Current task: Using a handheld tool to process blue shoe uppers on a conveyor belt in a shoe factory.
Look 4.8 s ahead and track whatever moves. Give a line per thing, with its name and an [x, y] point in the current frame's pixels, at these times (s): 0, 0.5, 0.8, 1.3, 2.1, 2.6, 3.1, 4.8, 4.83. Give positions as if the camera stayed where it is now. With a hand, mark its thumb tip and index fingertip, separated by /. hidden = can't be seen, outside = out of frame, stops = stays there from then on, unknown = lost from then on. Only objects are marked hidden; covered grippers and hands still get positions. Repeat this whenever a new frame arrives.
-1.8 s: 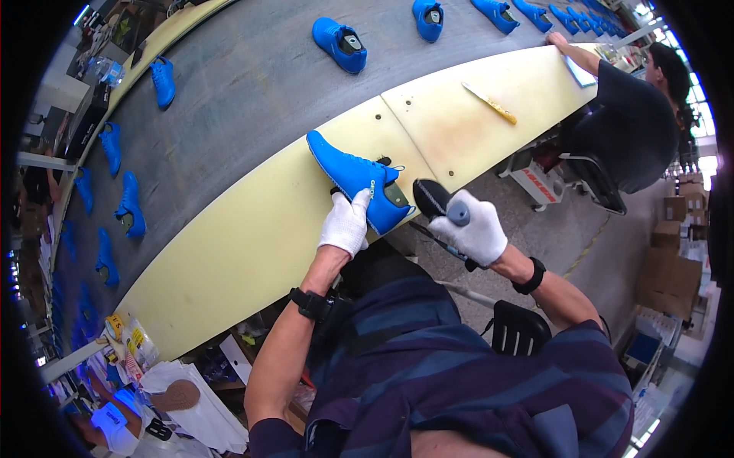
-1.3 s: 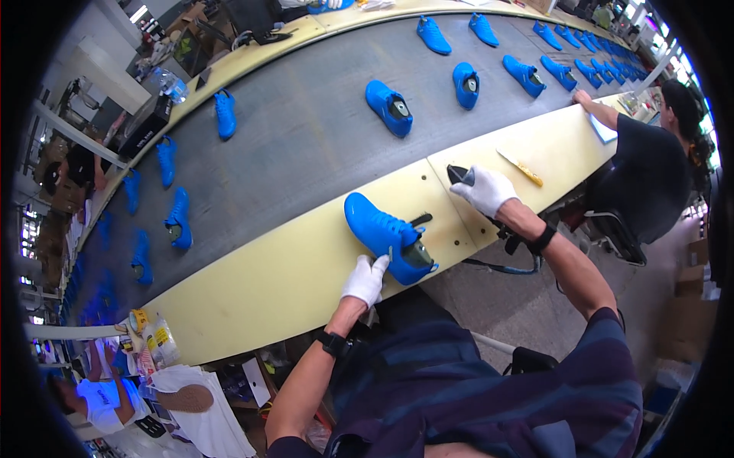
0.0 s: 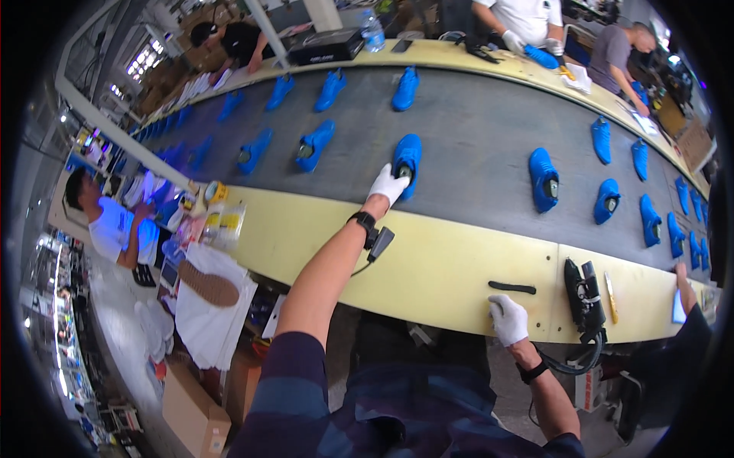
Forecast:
blue shoe upper on a last: [406, 164] [386, 165] stops
blue shoe upper on a last: [544, 179] [544, 179] [544, 179] [544, 179] [544, 179] [544, 179] [544, 179] [506, 221] [501, 226]
left hand: [408, 177]/[393, 165] [403, 209]/[396, 195] [415, 229]/[404, 208] [414, 226]/[403, 211] [407, 230]/[402, 209] [407, 229]/[404, 207] [399, 233]/[398, 211] [503, 219]/[494, 223] [497, 225]/[489, 225]
right hand: [492, 308]/[491, 303] [492, 305]/[491, 302] [496, 303]/[495, 299] [498, 296]/[497, 293] [489, 298]/[488, 294] [489, 298]/[490, 295] [482, 301]/[483, 296] [504, 312]/[504, 313] [503, 312]/[504, 311]

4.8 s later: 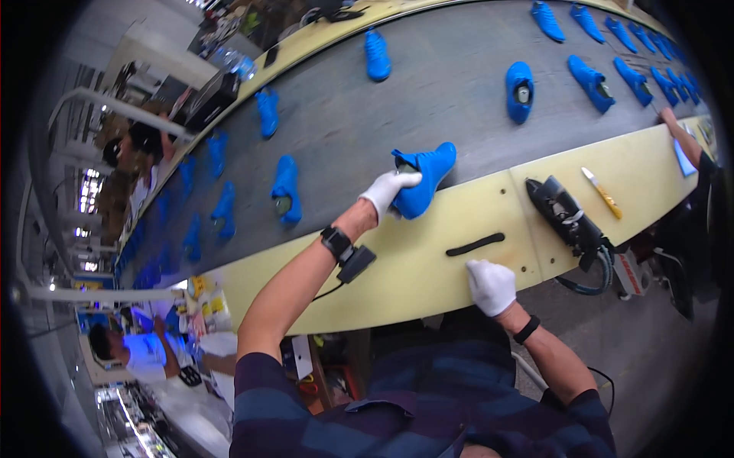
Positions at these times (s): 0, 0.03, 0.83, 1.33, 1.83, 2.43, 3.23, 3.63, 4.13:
blue shoe upper on a last: [422, 180] [418, 190] [398, 246] [394, 251] [389, 258] [389, 258] [389, 258] [399, 253] [400, 243]
left hand: [419, 178]/[419, 182] [415, 190]/[413, 189] [384, 276]/[370, 255] [391, 273]/[375, 250] [251, 209]/[284, 194] [253, 222]/[280, 212] [332, 244]/[330, 240] [397, 249]/[384, 232] [410, 279]/[378, 245]
right hand: [474, 270]/[474, 271] [473, 270]/[472, 270] [456, 228]/[450, 233] [454, 254]/[453, 257] [310, 385]/[310, 379] [332, 355]/[324, 356] [376, 359]/[374, 350] [448, 293]/[444, 288] [474, 266]/[471, 261]

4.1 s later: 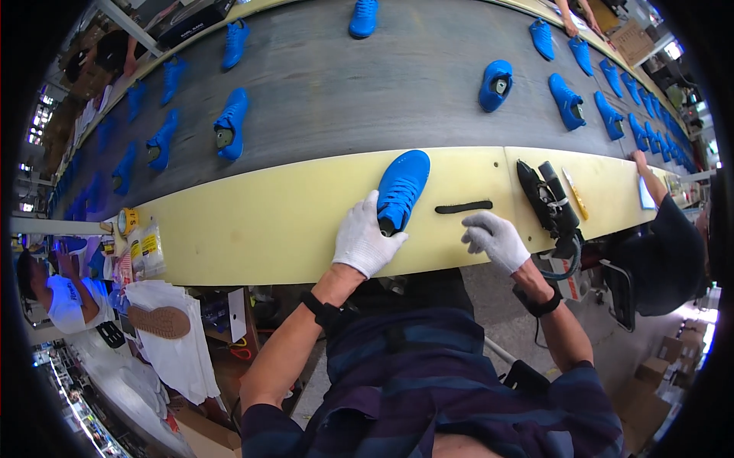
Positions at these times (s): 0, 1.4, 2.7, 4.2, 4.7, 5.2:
blue shoe upper on a last: [400, 192] [420, 186] [405, 196] [394, 193] [401, 194] [401, 194]
black handheld iron with hose: [548, 199] [548, 199] [548, 199] [545, 198] [435, 200] [456, 203]
left hand: [400, 234]/[372, 191] [403, 224]/[392, 195] [386, 237]/[369, 204] [371, 229]/[365, 229] [383, 238]/[373, 240] [391, 241]/[375, 243]
right hand: [473, 230]/[466, 226] [411, 220]/[410, 213] [434, 272]/[429, 264] [534, 168]/[547, 156] [410, 209]/[429, 193] [433, 205]/[450, 193]

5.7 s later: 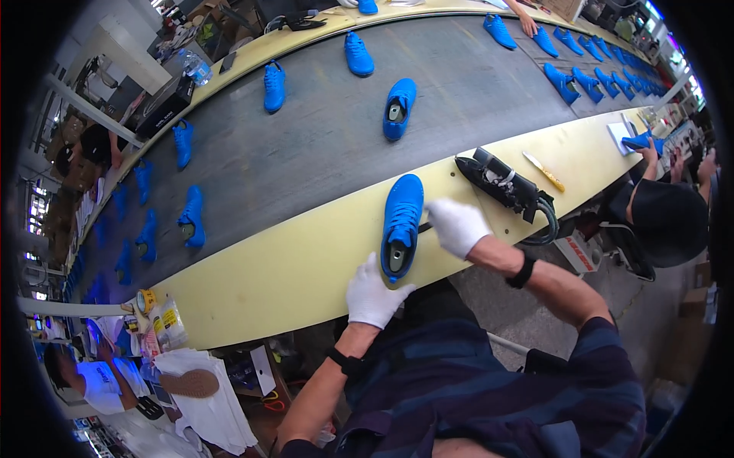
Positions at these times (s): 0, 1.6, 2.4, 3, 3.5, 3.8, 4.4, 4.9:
blue shoe upper on a last: [400, 227] [380, 270] [359, 264] [319, 306] [306, 255] [250, 175] [238, 181] [238, 181]
blue shoe upper on a last: [399, 109] [399, 109] [399, 109] [399, 109] [399, 109] [399, 109] [399, 109] [360, 120]
black handheld iron with hose: [499, 183] [495, 200] [451, 211] [488, 202] [500, 197] stops
left hand: [410, 283]/[371, 254] [398, 279]/[358, 253] [384, 272]/[345, 247] [332, 329]/[301, 303] [290, 271]/[307, 269] [263, 195]/[258, 201] [312, 244]/[290, 227] [311, 246]/[288, 231]
right hand: [435, 220]/[433, 207] [472, 198]/[482, 190] [428, 240]/[448, 222] [461, 210]/[479, 203] [468, 218]/[468, 200] [451, 264]/[450, 248] [367, 206]/[367, 192] [353, 139]/[365, 134]

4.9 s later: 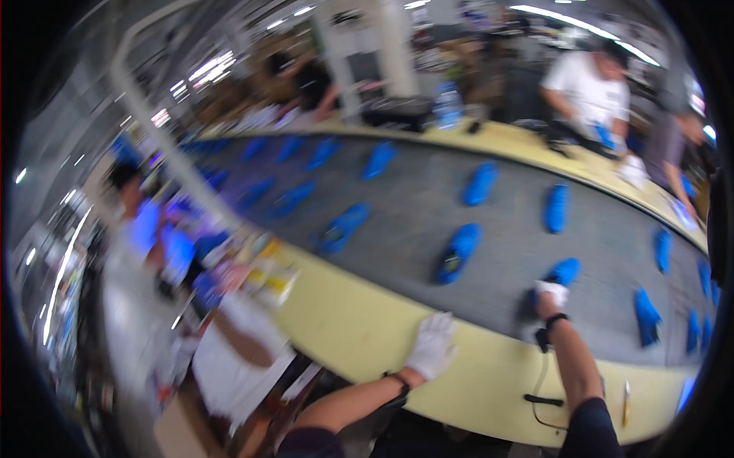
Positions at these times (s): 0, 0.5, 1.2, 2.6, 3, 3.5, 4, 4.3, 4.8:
blue shoe upper on a last: [559, 279] [541, 291] [500, 378] [500, 378] [500, 378] [506, 382] [533, 383] [529, 381] [527, 374]
left hand: [456, 346]/[451, 320] [450, 341]/[445, 315] [447, 276]/[467, 280] [505, 303]/[506, 302] [489, 397]/[476, 375] [485, 408]/[481, 369] [493, 404]/[495, 387] [487, 403]/[491, 378] [493, 397]/[495, 369]
right hand: [537, 284]/[546, 286] [544, 285]/[541, 288] [478, 426]/[496, 405] [402, 451]/[397, 444] [543, 396]/[540, 389] [496, 416]/[496, 413] [490, 399]/[495, 387] [487, 394]/[491, 385] [493, 395]/[499, 380]

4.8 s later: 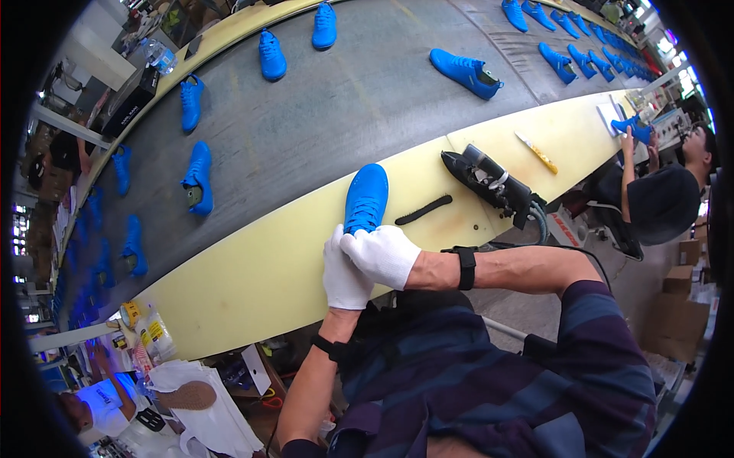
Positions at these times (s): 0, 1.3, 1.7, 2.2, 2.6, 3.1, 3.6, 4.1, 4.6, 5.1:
blue shoe upper on a last: [365, 208] [353, 231] [376, 225] [420, 220] [429, 228] [410, 223] [409, 224] [393, 213] [412, 218] [416, 219]
black handheld iron with hose: [487, 180] [393, 243] [465, 180] [486, 171] [487, 169] [449, 185] [424, 185] [467, 196] [453, 203] [451, 204]
left hand: [370, 250]/[342, 227] [342, 256]/[338, 249] [373, 259]/[347, 245] [425, 273]/[396, 231] [429, 265]/[394, 233] [401, 256]/[377, 228] [400, 255]/[381, 226] [393, 259]/[360, 213] [405, 269]/[393, 226] [404, 269]/[403, 232]
right hand: [361, 252]/[349, 235] [372, 267]/[386, 244] [440, 186]/[452, 175] [462, 157]/[473, 149] [463, 157]/[473, 153] [432, 194]/[445, 183] [402, 191]/[418, 184] [448, 199]/[461, 193] [435, 208]/[451, 206] [436, 214]/[453, 211]

